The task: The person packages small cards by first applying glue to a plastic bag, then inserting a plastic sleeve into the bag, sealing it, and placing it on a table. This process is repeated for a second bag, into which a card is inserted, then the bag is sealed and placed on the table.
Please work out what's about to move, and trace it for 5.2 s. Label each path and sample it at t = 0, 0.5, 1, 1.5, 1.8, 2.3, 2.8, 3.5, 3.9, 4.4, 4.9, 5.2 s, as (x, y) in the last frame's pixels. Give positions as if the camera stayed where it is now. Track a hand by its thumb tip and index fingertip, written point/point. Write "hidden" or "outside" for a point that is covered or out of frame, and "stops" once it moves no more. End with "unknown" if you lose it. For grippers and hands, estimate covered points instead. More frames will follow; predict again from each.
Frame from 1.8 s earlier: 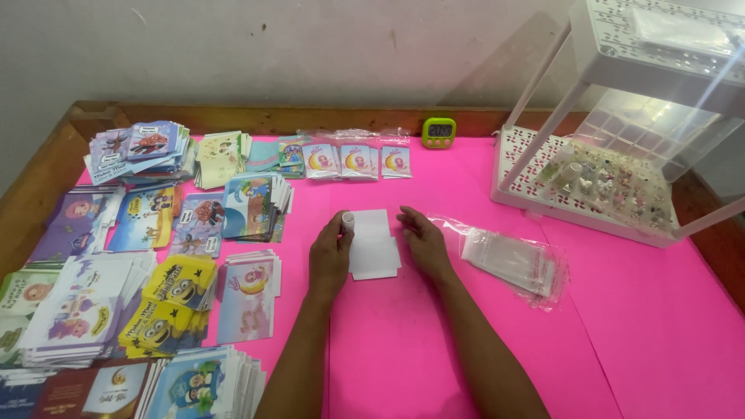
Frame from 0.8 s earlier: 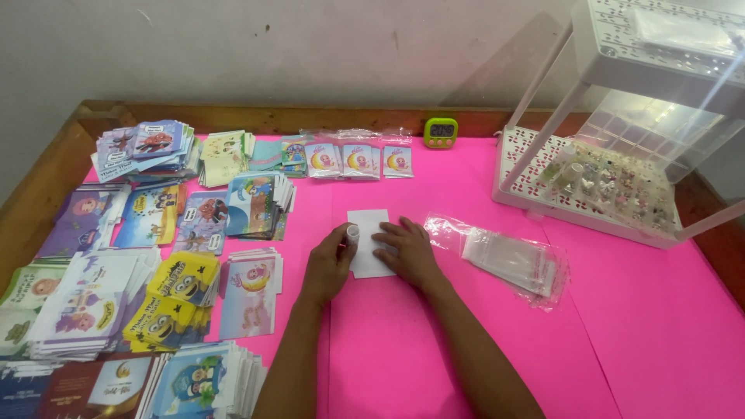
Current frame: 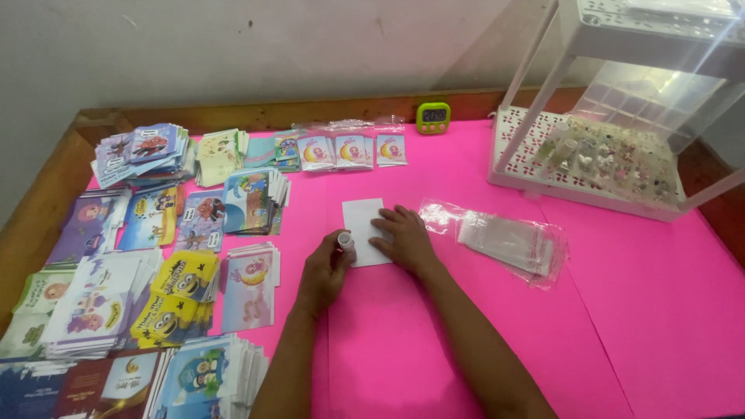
purple glue stick: (343, 243) (354, 247) (369, 246) (388, 244) (375, 253) (333, 223) (291, 225) stops
left hand: (350, 254)/(349, 234) (357, 261)/(358, 239) (373, 258)/(372, 237) (391, 256)/(392, 236) (380, 263)/(376, 242) (337, 233)/(323, 208) (302, 230)/(273, 208) (332, 241)/(334, 228) (334, 243)/(333, 225) (340, 253)/(342, 245) (352, 247)/(349, 245) (345, 246)/(344, 235)
right hand: (374, 239)/(372, 224) (380, 232)/(372, 225) (380, 234)/(372, 227) (382, 237)/(372, 227) (381, 236)/(375, 228) (374, 242)/(374, 224) (371, 276)/(368, 230) (370, 265)/(369, 233) (373, 264)/(369, 237) (383, 240)/(382, 241) (381, 255)/(383, 251) (375, 260)/(373, 249)

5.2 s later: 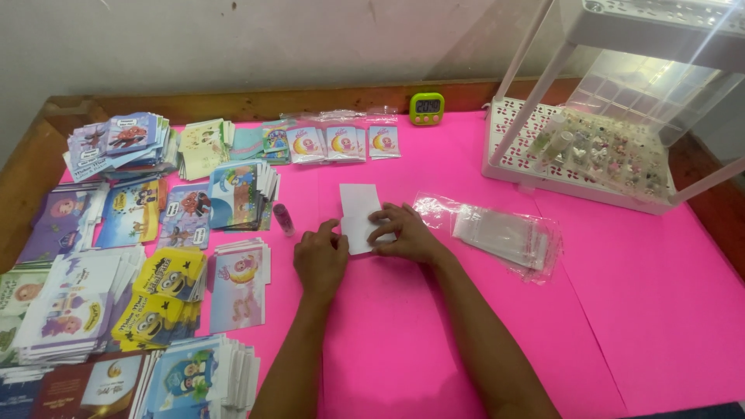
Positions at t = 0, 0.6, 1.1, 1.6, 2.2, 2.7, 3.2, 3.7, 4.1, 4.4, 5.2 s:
left hand: (339, 239)/(337, 228) (327, 229)/(321, 211) (325, 232)/(324, 215) (325, 229)/(325, 217) (354, 243)/(360, 238) (354, 245)/(359, 236) (348, 247)/(344, 224) (346, 250)/(327, 214) (330, 241)/(328, 208) (340, 241)/(348, 225) (348, 238)/(350, 231)
right hand: (369, 253)/(367, 241) (387, 236)/(375, 211) (379, 238)/(373, 231) (375, 243)/(374, 236) (385, 230)/(382, 230) (373, 242)/(375, 241) (372, 244)/(373, 240) (369, 243)/(370, 241) (367, 235)/(365, 231) (378, 230)/(374, 214) (382, 227)/(376, 221)

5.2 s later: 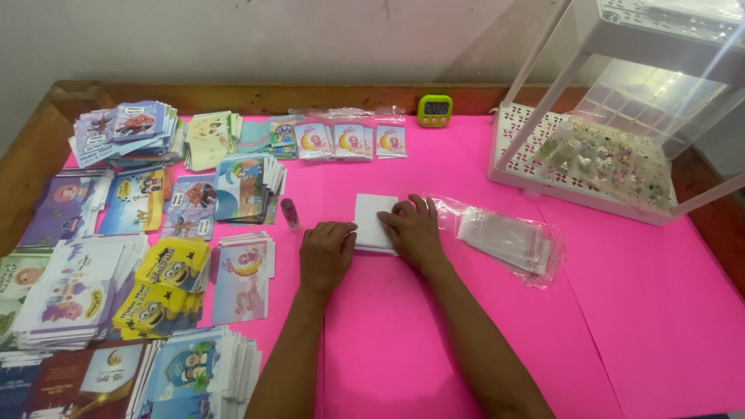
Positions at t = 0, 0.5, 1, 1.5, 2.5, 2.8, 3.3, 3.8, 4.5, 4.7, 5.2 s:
left hand: (353, 235)/(355, 228) (356, 241)/(360, 243) (360, 243)/(352, 222) (353, 240)/(357, 210) (366, 252)/(369, 249) (357, 240)/(365, 235) (356, 255)/(365, 241) (358, 243)/(364, 239) (362, 245)/(362, 234) (358, 243)/(360, 229) (354, 245)/(357, 231)
right hand: (386, 225)/(380, 218) (392, 221)/(384, 213) (391, 223)/(384, 211) (388, 220)/(393, 193) (404, 217)/(395, 208) (370, 258)/(369, 232) (373, 253)/(372, 239) (376, 248)/(377, 247) (375, 248)/(375, 243) (380, 249)/(379, 239) (379, 250)/(391, 208)

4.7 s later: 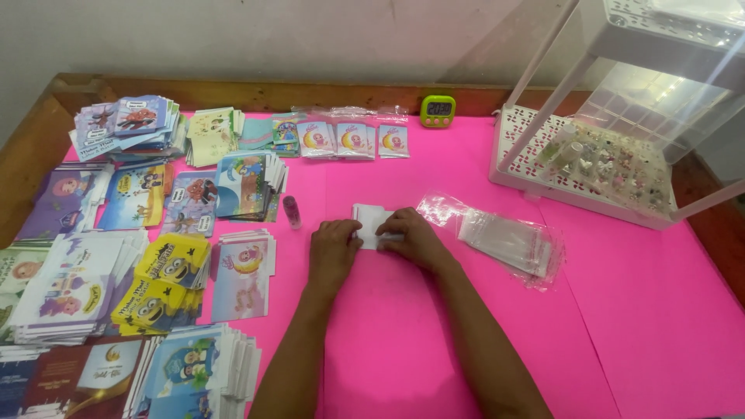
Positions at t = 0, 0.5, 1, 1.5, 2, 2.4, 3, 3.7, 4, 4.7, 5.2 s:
clear plastic sleeve: (448, 216) (448, 216) (448, 216) (448, 216) (448, 216) (448, 216) (448, 216) (448, 216) (448, 216) (448, 216) (410, 212)
left hand: (357, 241)/(360, 227) (353, 243)/(357, 229) (356, 242)/(360, 232) (356, 244)/(356, 231) (349, 239)/(357, 229) (360, 241)/(357, 230) (356, 240)/(357, 228) (356, 243)/(365, 240) (358, 242)/(364, 240) (361, 240)/(355, 243) (348, 237)/(350, 208)
right hand: (380, 247)/(379, 237) (378, 249)/(391, 207) (409, 212)/(408, 188) (392, 224)/(399, 188) (382, 230)/(376, 220) (379, 236)/(377, 225) (384, 234)/(371, 211) (404, 206)/(397, 184) (404, 203)/(397, 184) (389, 220)/(394, 209) (390, 223)/(386, 212)

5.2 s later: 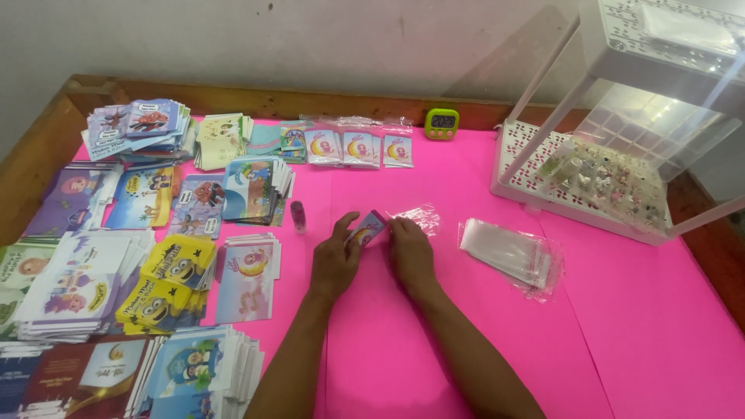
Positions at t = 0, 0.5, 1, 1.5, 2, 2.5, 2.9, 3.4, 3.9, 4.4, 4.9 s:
paper card envelope with moon print and white inside: (367, 229) (355, 234) (361, 237) (367, 236) (362, 216) (360, 202) (357, 206) (358, 212) (361, 219) (361, 226) (365, 238)
clear plastic sleeve: (414, 221) (389, 232) (376, 245) (382, 255) (378, 256) (377, 257) (379, 256) (380, 254) (377, 260) (375, 264) (378, 267)
left hand: (353, 244)/(355, 215) (347, 233)/(352, 233) (357, 230)/(357, 234) (363, 233)/(362, 236) (365, 232)/(360, 215) (369, 237)/(355, 200) (361, 239)/(352, 212) (357, 234)/(356, 221) (350, 234)/(336, 197) (349, 228)/(339, 203) (350, 225)/(349, 218)
right hand: (393, 232)/(389, 221) (385, 231)/(383, 235) (393, 227)/(387, 210) (384, 230)/(383, 219) (374, 237)/(379, 224) (374, 240)/(378, 226) (375, 236)/(379, 223) (381, 231)/(380, 223) (379, 234)/(377, 227) (376, 251)/(375, 222) (375, 252)/(375, 220)

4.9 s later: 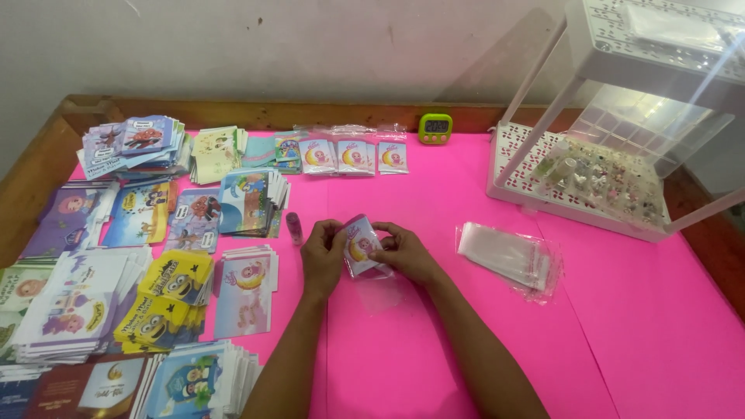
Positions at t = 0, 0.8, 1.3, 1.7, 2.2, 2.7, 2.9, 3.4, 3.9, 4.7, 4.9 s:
paper card envelope with moon print and white inside: (361, 246) (369, 254) (372, 260) (373, 264) (372, 261) (370, 258) (371, 259) (372, 261) (375, 263) (370, 251) (368, 245)
clear plastic sleeve: (374, 274) (375, 274) (376, 273) (377, 272) (373, 264) (370, 256) (370, 255) (371, 255) (371, 257) (366, 246) (365, 240)
left hand: (346, 233)/(344, 226) (346, 234)/(348, 230) (356, 238)/(355, 233) (358, 242)/(359, 238) (357, 240)/(356, 237) (356, 237)/(352, 237) (354, 233)/(350, 237) (359, 239)/(354, 233) (362, 243)/(359, 238) (352, 236)/(351, 231) (346, 232)/(338, 217)

